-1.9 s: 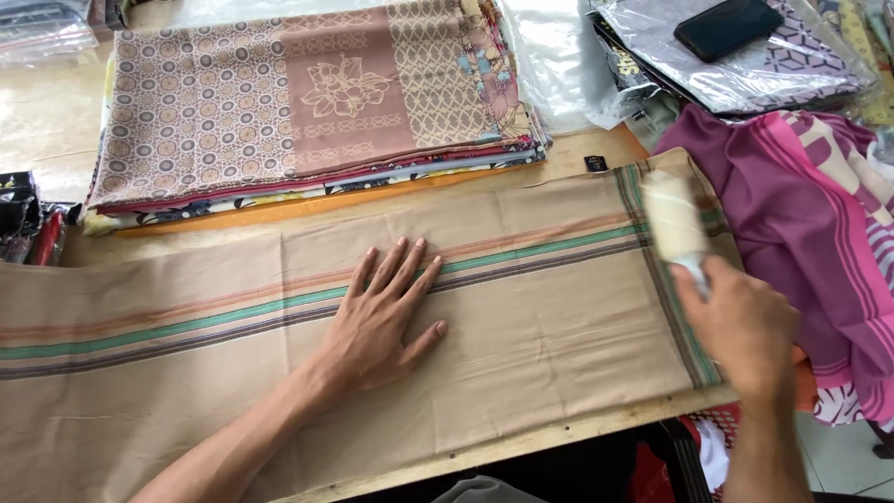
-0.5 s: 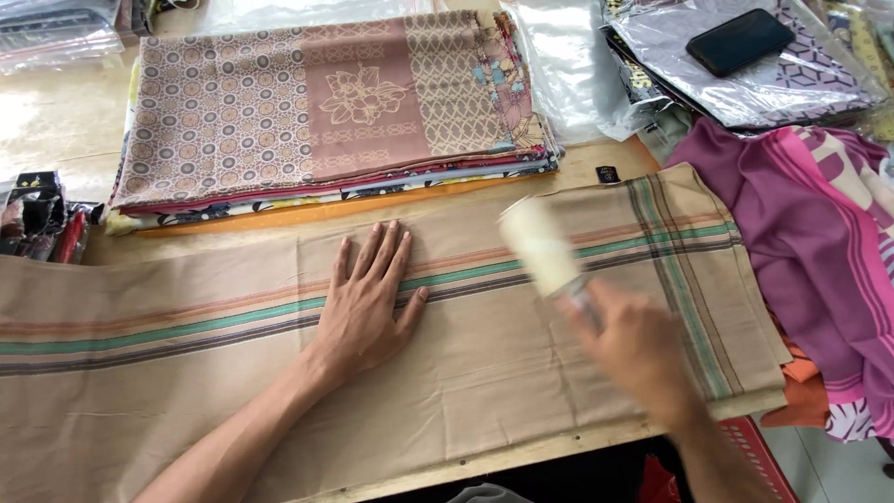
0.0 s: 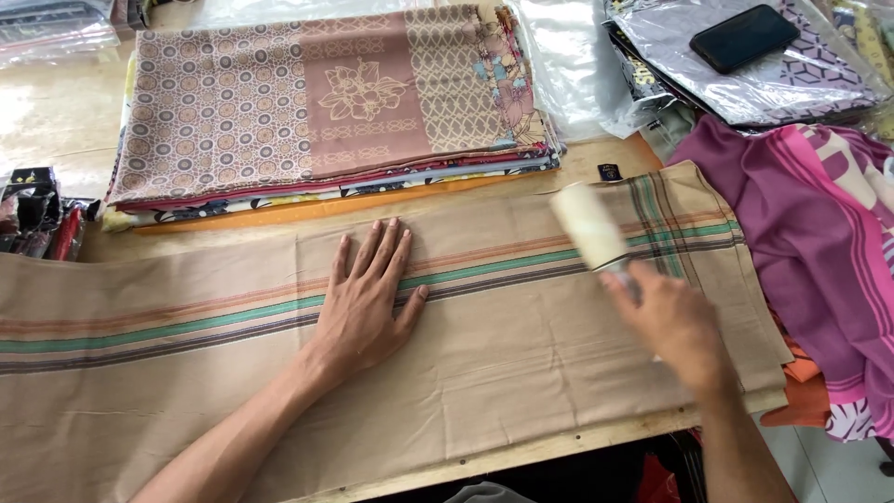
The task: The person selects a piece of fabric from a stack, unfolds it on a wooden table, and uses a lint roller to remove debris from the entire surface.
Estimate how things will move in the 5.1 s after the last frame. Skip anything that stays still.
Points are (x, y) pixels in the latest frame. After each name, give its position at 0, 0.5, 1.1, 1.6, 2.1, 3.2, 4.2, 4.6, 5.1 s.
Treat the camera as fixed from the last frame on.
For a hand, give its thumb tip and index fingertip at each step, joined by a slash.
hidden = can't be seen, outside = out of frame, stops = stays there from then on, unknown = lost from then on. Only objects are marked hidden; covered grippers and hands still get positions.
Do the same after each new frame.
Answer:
lint roller with pale handle: (599, 242) (630, 228) (615, 233) (634, 228) (542, 286) (495, 333) (650, 235) (539, 298) (688, 234)
right hand: (606, 281)/(631, 299) (628, 268)/(650, 288) (622, 269)/(642, 283) (633, 267)/(660, 287) (562, 329)/(580, 330) (524, 371)/(546, 362) (646, 274)/(669, 292) (558, 341)/(576, 336) (678, 262)/(700, 287)

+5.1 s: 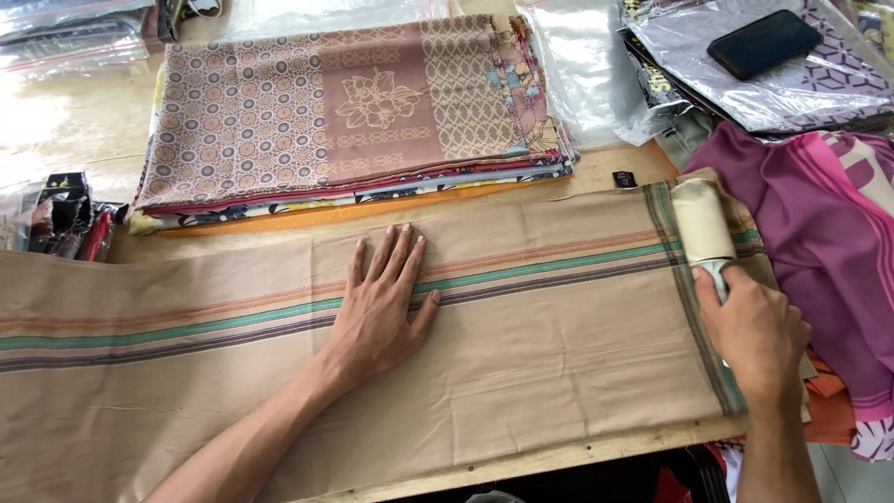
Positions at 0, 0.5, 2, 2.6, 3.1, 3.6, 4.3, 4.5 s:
lint roller with pale handle: (705, 242) (515, 335) (631, 254) (596, 274) (608, 269) (668, 247) (636, 254) (708, 238)
left hand: (438, 294)/(422, 236) (438, 295)/(424, 236) (438, 295)/(424, 237) (437, 295)/(424, 237) (458, 324)/(454, 252) (457, 322)/(453, 251) stops
right hand: (695, 270)/(718, 296) (538, 377)/(561, 368) (634, 296)/(660, 317) (607, 322)/(634, 331) (614, 311)/(641, 327) (664, 284)/(690, 311) (639, 294)/(665, 318) (699, 268)/(721, 298)

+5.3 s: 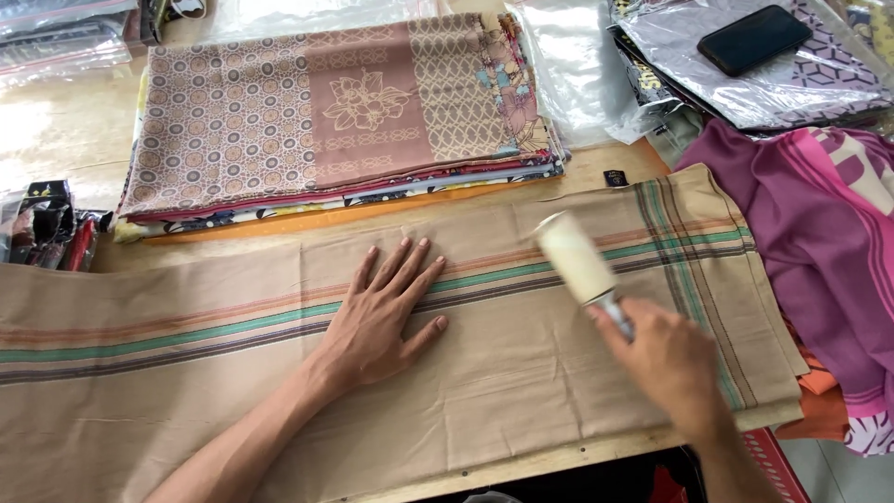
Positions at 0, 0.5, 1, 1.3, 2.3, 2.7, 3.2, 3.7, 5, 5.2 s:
lint roller with pale handle: (585, 274) (700, 235) (520, 325) (611, 260) (589, 239) (682, 209) (533, 310) (706, 231) (630, 279) (535, 341)
left hand: (446, 320)/(445, 256) (446, 319)/(445, 255) (446, 318)/(440, 251) (446, 319)/(440, 250) (425, 293)/(405, 231) (422, 293)/(404, 229) (459, 338)/(451, 263) (457, 338)/(449, 263) (446, 327)/(448, 264) (448, 325)/(447, 263)
right hand: (596, 321)/(621, 331) (690, 265)/(714, 297) (544, 368)/(566, 365) (616, 304)/(642, 320) (598, 278)/(621, 299) (677, 240)/(698, 275) (553, 353)/(580, 362) (699, 262)/(725, 287) (629, 326)/(659, 347) (559, 384)/(590, 387)

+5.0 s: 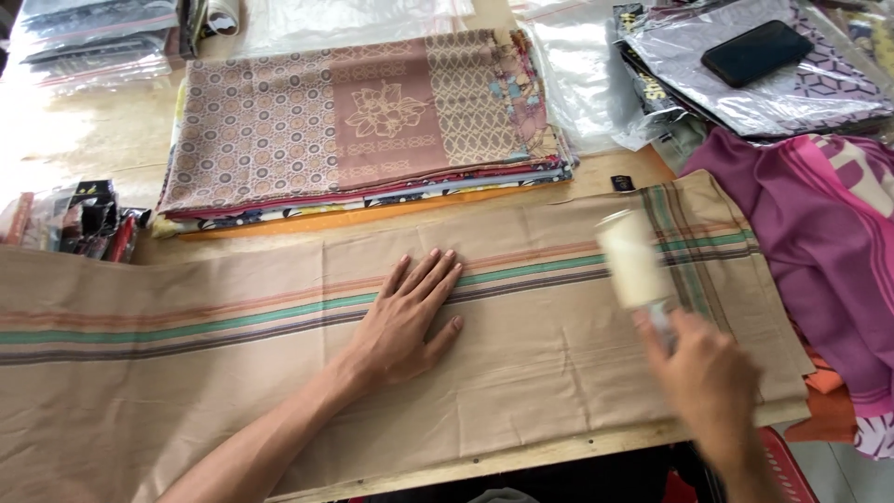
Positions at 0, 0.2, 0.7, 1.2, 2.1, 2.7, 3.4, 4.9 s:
lint roller with pale handle: (638, 279) (546, 338) (711, 258) (525, 356) (559, 313) (450, 369) (688, 316) (567, 415)
left hand: (461, 321)/(463, 261) (463, 319)/(462, 261) (470, 329)/(464, 259) (457, 315)/(462, 257) (454, 295)/(455, 253) (430, 275)/(452, 263) (451, 302)/(456, 256) (500, 399)/(522, 330)
right hand: (637, 325)/(667, 346) (569, 380)/(599, 384) (704, 291)/(728, 318) (543, 402)/(575, 407) (548, 372)/(571, 387) (459, 420)/(487, 422) (672, 360)/(695, 379) (587, 465)/(591, 460)

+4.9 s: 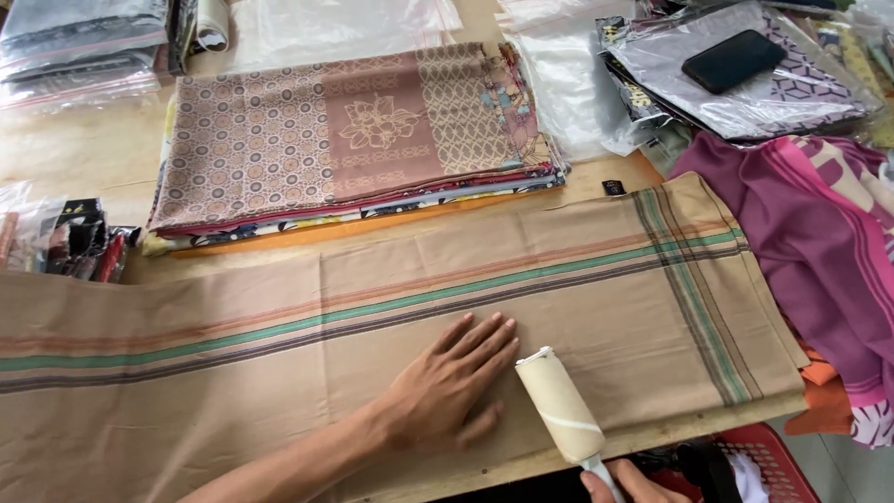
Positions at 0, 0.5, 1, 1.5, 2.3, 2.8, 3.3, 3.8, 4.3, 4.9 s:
lint roller with pale handle: (568, 423) (740, 376) (592, 422) (762, 361) (694, 374) (777, 352) (639, 398) (804, 353) (581, 383) (739, 308)
left hand: (502, 411)/(521, 339) (512, 462)/(522, 343) (516, 441)/(514, 333) (516, 440)/(516, 335) (518, 439)/(516, 333) (516, 438)/(516, 334) (517, 434)/(517, 333) (517, 436)/(516, 333) (517, 437)/(507, 324) (516, 439)/(505, 325)
right hand: (591, 474)/(594, 468) (746, 419)/(764, 459) (617, 472)/(639, 497) (767, 410)/(791, 441) (704, 428)/(727, 437) (772, 403)/(789, 432) (662, 452)/(673, 453) (795, 395)/(796, 432) (606, 436)/(623, 429) (738, 357)/(764, 365)

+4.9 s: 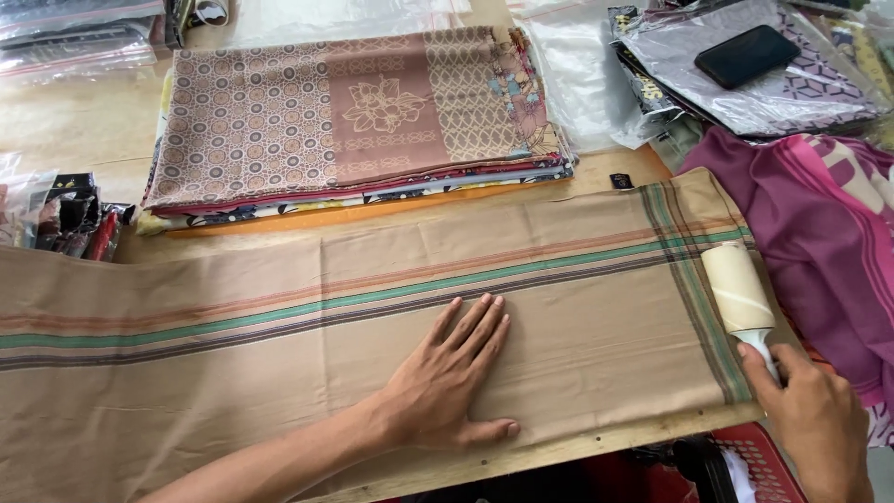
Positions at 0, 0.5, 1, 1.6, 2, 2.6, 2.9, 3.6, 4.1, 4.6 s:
lint roller with pale handle: (743, 307) (526, 349) (721, 258) (529, 295) (701, 219) (509, 312) (627, 243) (490, 316) (652, 236) (570, 266)
left hand: (519, 431)/(512, 317) (464, 313)/(456, 255) (473, 323)/(466, 261) (444, 288)/(417, 226) (443, 288)/(415, 225) (462, 322)/(451, 255) (465, 325)/(455, 256) (471, 327)/(435, 245) (472, 332)/(452, 255) (470, 328)/(443, 249)
right hand: (741, 356)/(765, 365) (558, 394)/(582, 391) (719, 294)/(740, 306) (556, 337)/(574, 332) (696, 248)/(717, 265) (537, 354)/(556, 352) (637, 282)/(659, 297) (517, 349)/(543, 353) (659, 269)/(677, 289) (586, 311)/(606, 328)

